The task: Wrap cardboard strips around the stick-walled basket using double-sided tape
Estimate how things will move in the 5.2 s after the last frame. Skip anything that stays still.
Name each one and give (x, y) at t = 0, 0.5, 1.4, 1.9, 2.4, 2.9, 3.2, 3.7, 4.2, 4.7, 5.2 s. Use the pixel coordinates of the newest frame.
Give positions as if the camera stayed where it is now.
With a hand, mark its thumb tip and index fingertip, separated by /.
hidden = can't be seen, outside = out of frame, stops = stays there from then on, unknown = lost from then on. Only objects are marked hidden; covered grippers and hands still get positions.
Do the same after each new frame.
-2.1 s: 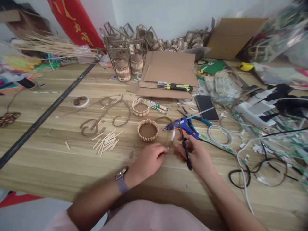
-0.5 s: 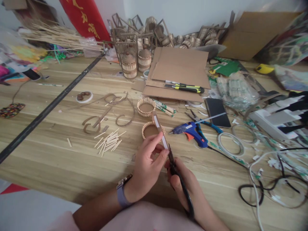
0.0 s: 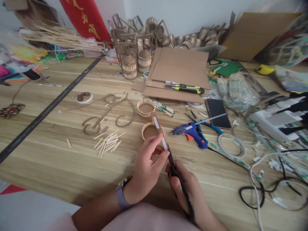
black scissors: (177, 176) (177, 174) (176, 176) (177, 178) (177, 179) (178, 178) (177, 177) (178, 177) (180, 176) (184, 179) (179, 177)
cardboard strip with white tape pieces: (160, 131) (164, 131) (161, 138) (163, 139) (164, 139) (165, 140) (164, 140) (164, 141) (165, 143) (163, 150) (157, 146)
left hand: (165, 150)/(164, 134) (165, 147)/(158, 134) (164, 147)/(161, 158) (167, 150)/(164, 160) (167, 151)/(164, 161) (170, 150)/(166, 160) (172, 148)/(167, 160) (172, 149)/(166, 160) (172, 154)/(166, 164) (164, 144)/(162, 153) (157, 140)/(155, 149)
right hand: (173, 180)/(167, 176) (171, 180)/(168, 177) (174, 190)/(166, 178) (176, 190)/(168, 179) (177, 187)/(168, 179) (175, 182)/(169, 179) (177, 182)/(167, 178) (175, 182)/(166, 177) (176, 176)/(169, 176) (170, 171)/(171, 178) (168, 180)/(169, 180)

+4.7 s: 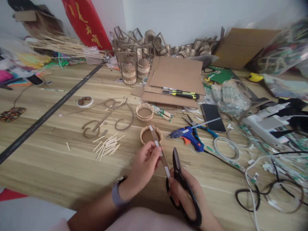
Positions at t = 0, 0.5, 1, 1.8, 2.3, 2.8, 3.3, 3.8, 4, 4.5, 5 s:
cardboard strip with white tape pieces: (160, 153) (154, 148) (160, 151) (162, 154) (158, 151) (158, 151) (158, 151) (160, 154) stops
left hand: (161, 147)/(159, 156) (155, 142)/(153, 151) (162, 146)/(158, 153) (164, 154)/(161, 142) (159, 148)/(154, 137) (159, 149)/(155, 138) (159, 149)/(155, 140) (162, 152)/(157, 141) (163, 152)/(159, 142) (163, 153)/(159, 143) (164, 149)/(158, 154)
right hand: (167, 173)/(169, 181) (165, 182)/(167, 183) (167, 173)/(172, 181) (177, 191)/(170, 179) (175, 190)/(168, 183) (174, 189)/(168, 186) (172, 192)/(170, 187) (172, 194)/(169, 185) (173, 192)/(170, 184) stops

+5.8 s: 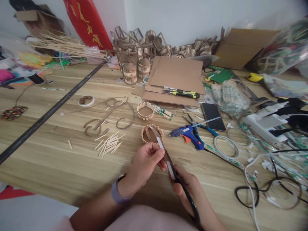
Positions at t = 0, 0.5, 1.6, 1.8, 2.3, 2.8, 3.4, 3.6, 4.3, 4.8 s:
cardboard strip with white tape pieces: (165, 155) (167, 158) (167, 162) (166, 163) (168, 162) (170, 162) (168, 167) (169, 168) (171, 166) (166, 163)
left hand: (168, 149)/(161, 156) (169, 154)/(164, 160) (164, 149)/(162, 156) (164, 149)/(160, 156) (167, 153)/(162, 160) (169, 157)/(164, 163) (165, 151)/(162, 160) (165, 152)/(163, 161) (167, 153)/(165, 163) (163, 149)/(160, 158)
right hand: (175, 188)/(173, 184) (175, 188)/(166, 179) (175, 186)/(173, 186) (175, 188)/(171, 185) (177, 189)/(171, 184) (179, 188)/(174, 185) (177, 189)/(171, 184) (177, 189)/(170, 185) (177, 184)/(168, 180) (175, 191)/(173, 186)

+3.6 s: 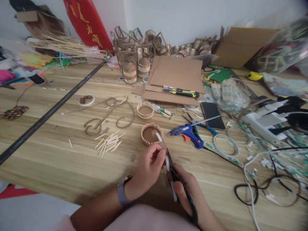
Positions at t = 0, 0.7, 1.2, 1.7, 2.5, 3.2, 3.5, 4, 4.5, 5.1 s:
left hand: (164, 150)/(162, 159) (167, 152)/(164, 161) (162, 147)/(160, 156) (165, 150)/(162, 159) (162, 148)/(158, 158) (168, 155)/(163, 165) (169, 155)/(165, 165) (164, 151)/(159, 160) (167, 155)/(163, 164) (162, 148)/(158, 157)
right hand: (176, 186)/(170, 183) (176, 181)/(168, 178) (174, 188)/(172, 184) (175, 186)/(172, 183) (175, 190)/(173, 185) (178, 188)/(171, 182) (179, 184)/(173, 183) (177, 189)/(169, 183) (180, 189)/(170, 183) (177, 192)/(170, 186)

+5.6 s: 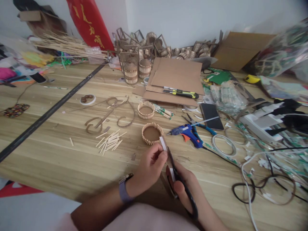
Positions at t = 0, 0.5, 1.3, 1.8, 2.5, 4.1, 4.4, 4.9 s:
black scissors: (178, 178) (179, 176) (177, 178) (178, 178) (207, 167) hidden (205, 173) (205, 173)
cardboard strip with white tape pieces: (170, 166) (171, 167) (169, 168) (170, 169) (165, 167) (163, 161) (165, 163) (163, 161)
left hand: (165, 151)/(162, 159) (169, 155)/(164, 163) (162, 147)/(159, 158) (166, 151)/(160, 163) (158, 143)/(157, 150) (167, 164)/(164, 170) (164, 160)/(167, 170) (163, 163)/(160, 168)
right hand: (177, 185)/(170, 180) (177, 184)/(171, 180) (175, 185)/(172, 184) (176, 185)/(171, 180) (209, 167)/(206, 158) (168, 156)/(167, 153) (167, 158)/(176, 173) (165, 162)/(167, 170)

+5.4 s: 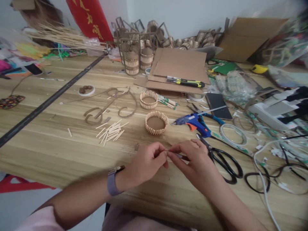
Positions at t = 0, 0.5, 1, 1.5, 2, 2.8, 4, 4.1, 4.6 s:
cardboard strip with white tape pieces: (176, 155) (172, 145) (173, 147) (174, 155) (172, 156) (177, 148) (182, 159) (179, 155) (168, 149)
left hand: (166, 153)/(167, 159) (170, 155)/(168, 157) (170, 161)/(168, 163) (171, 158)/(167, 161) (170, 158)/(168, 164) (170, 162)/(170, 167) (167, 159)/(160, 159) (164, 154)/(157, 155) (177, 162)/(174, 159)
right hand: (171, 151)/(171, 155) (172, 152)/(173, 160) (174, 157)/(177, 166) (180, 150)/(179, 154) (175, 153)/(172, 159) (176, 158)/(173, 161) (210, 132)/(204, 132) (193, 145)/(187, 150) (173, 154)/(179, 167)

